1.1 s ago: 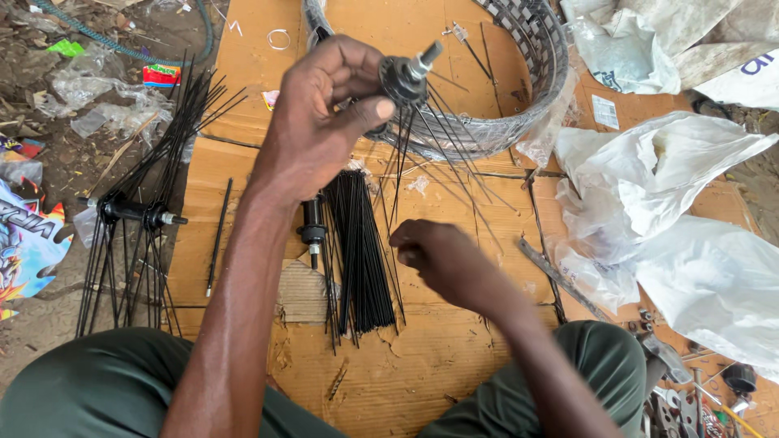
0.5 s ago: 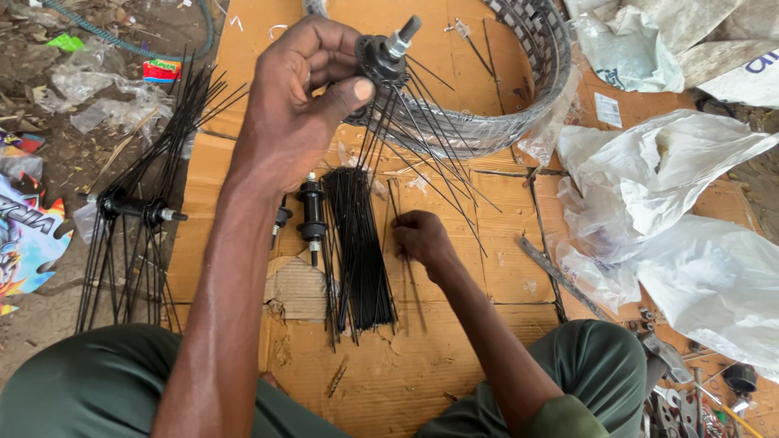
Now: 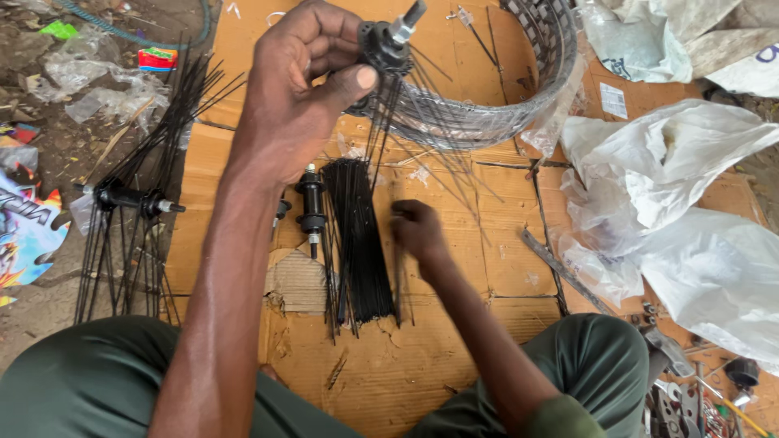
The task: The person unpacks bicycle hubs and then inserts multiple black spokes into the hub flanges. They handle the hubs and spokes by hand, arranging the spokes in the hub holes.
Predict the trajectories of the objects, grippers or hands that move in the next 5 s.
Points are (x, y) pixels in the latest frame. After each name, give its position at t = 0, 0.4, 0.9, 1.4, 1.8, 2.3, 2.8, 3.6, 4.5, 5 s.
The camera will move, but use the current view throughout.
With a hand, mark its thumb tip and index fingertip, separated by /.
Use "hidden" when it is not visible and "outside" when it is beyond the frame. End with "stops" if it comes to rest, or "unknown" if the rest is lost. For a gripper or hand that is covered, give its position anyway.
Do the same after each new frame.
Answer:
black bicycle hub with spokes threaded in: (379, 57) (364, 45) (381, 66) (396, 88) (400, 92) (406, 95) (405, 100) (405, 82) (413, 89) (412, 88)
small bunch of black spokes: (398, 247) (520, 216) (546, 226) (508, 220) (646, 114) (610, 76) (597, 81) (647, 93) (604, 105) (633, 131)
left hand: (372, 79)/(370, 42) (363, 66)/(357, 29) (368, 89)/(382, 55) (382, 100)/(396, 70) (383, 101)/(409, 80) (390, 102)/(418, 83) (393, 106)/(418, 90) (400, 102)/(394, 63) (407, 110)/(401, 75) (401, 108)/(384, 76)
right hand: (388, 215)/(385, 203) (523, 204)/(529, 200) (533, 212)/(536, 211) (487, 225)/(483, 209) (613, 122)/(617, 99) (566, 79)/(590, 66) (546, 86)/(566, 65) (591, 95)/(623, 91) (535, 101)/(571, 96) (599, 125)/(587, 104)

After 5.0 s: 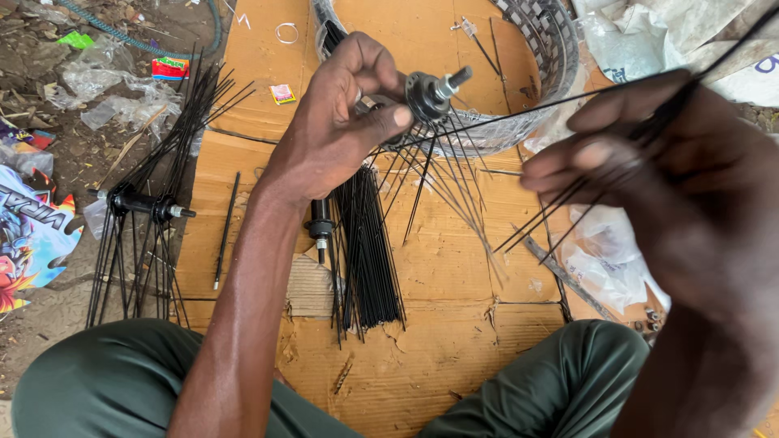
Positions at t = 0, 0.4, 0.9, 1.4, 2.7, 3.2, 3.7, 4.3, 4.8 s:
black bicycle hub with spokes threaded in: (420, 100) (413, 93) (418, 96) (416, 98) (423, 92) (444, 123) (458, 135) (436, 126) (541, 232)
small bunch of black spokes: (633, 144) (706, 108) (607, 115) (591, 118) (531, 124) hidden hidden hidden hidden
single black spoke: hidden hidden hidden hidden hidden (548, 190) (483, 235) (418, 278) (418, 278)
left hand: (409, 119)/(394, 89) (398, 105)/(374, 85) (409, 109)/(377, 94) (409, 108)/(380, 93) (413, 108)/(386, 85) (435, 135)/(446, 120) (454, 140)/(478, 121) (423, 127)/(470, 119) (582, 162)/(574, 160)
right hand: (601, 138)/(589, 117) (687, 97)/(635, 105) (556, 103)/(591, 94) (531, 109)/(566, 92) (485, 152)/(476, 149) (587, 134)/(574, 137) (486, 167)/(470, 166) (369, 271)/(363, 251) (476, 128)/(497, 94)

